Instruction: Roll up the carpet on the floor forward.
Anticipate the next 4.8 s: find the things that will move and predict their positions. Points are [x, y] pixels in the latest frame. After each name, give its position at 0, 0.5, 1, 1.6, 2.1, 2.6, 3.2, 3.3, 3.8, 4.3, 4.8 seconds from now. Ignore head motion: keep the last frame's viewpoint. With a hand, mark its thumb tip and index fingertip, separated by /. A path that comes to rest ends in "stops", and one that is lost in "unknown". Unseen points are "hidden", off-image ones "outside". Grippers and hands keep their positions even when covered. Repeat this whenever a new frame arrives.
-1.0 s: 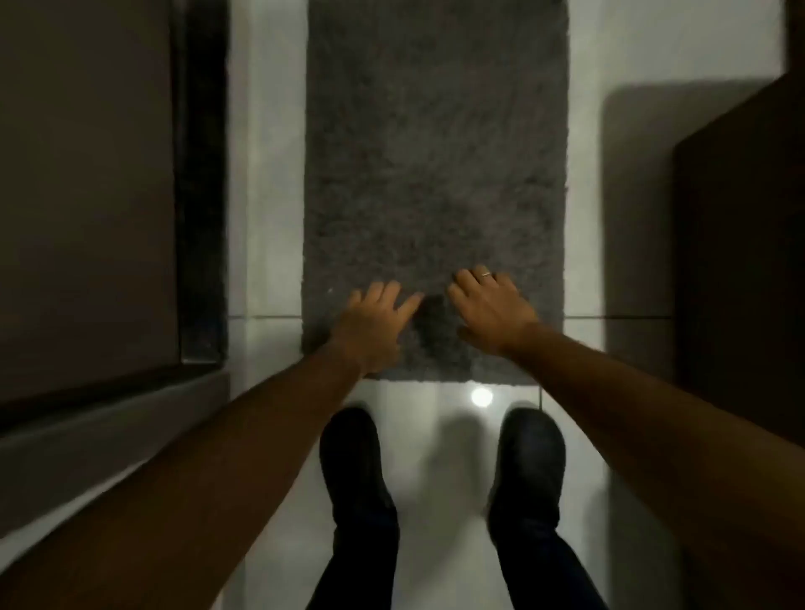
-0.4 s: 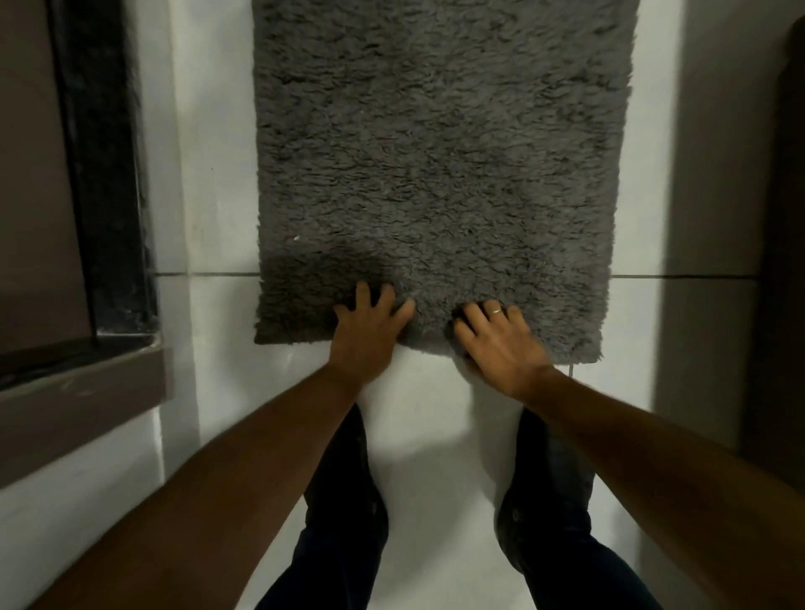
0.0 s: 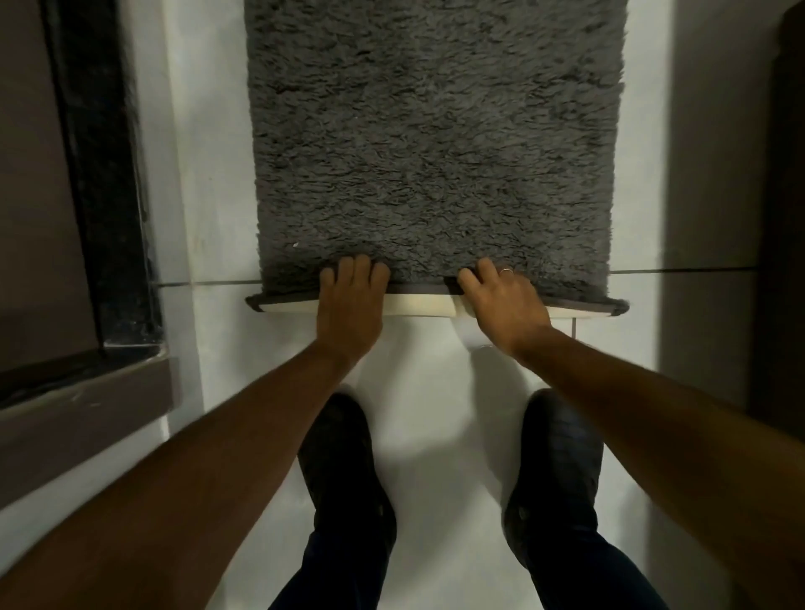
gray shaggy carpet with cream backing: [436, 145] [435, 151] [432, 138] [431, 113] [432, 147] [431, 113] [443, 211] [446, 208] [444, 182] [425, 282] [427, 254]
left hand: [357, 302]/[369, 286] [372, 304]/[370, 285] [411, 335]/[392, 278] [392, 256]/[388, 181] [388, 335]/[393, 281] [402, 267]/[389, 164] [397, 327]/[392, 269] [397, 312]/[400, 245] [384, 260]/[374, 196] [384, 350]/[391, 266] [394, 293]/[382, 215]
right hand: [485, 299]/[470, 277] [476, 304]/[473, 284] [480, 278]/[481, 254] [442, 232]/[468, 166] [462, 306]/[459, 268] [447, 249]/[485, 144] [471, 337]/[497, 275] [459, 335]/[498, 261] [453, 272]/[482, 178] [433, 310]/[453, 256] [436, 199]/[460, 164]

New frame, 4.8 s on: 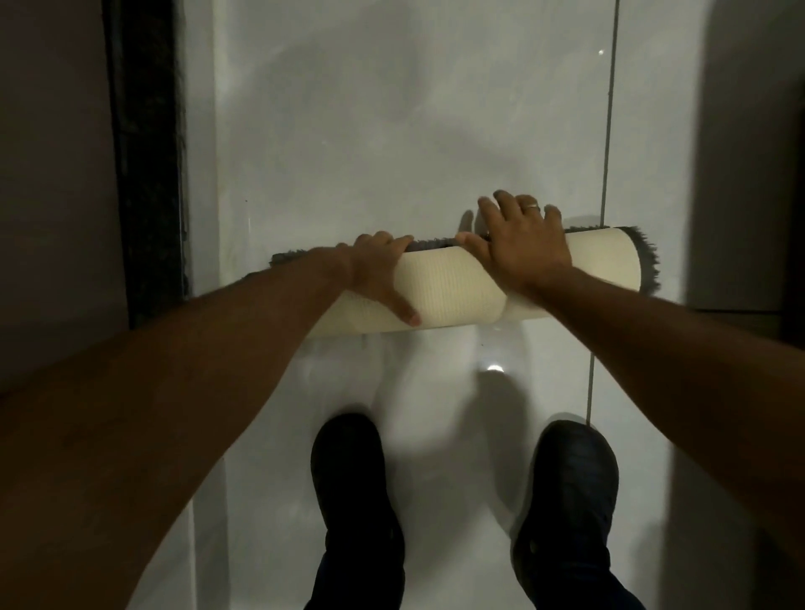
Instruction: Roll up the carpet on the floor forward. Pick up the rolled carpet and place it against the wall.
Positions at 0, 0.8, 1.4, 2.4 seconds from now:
gray shaggy carpet with cream backing: [450, 283] outside hidden hidden
left hand: [419, 322]/[408, 242] [450, 35]/outside unknown
right hand: [463, 233]/[488, 199] [445, 81]/outside unknown

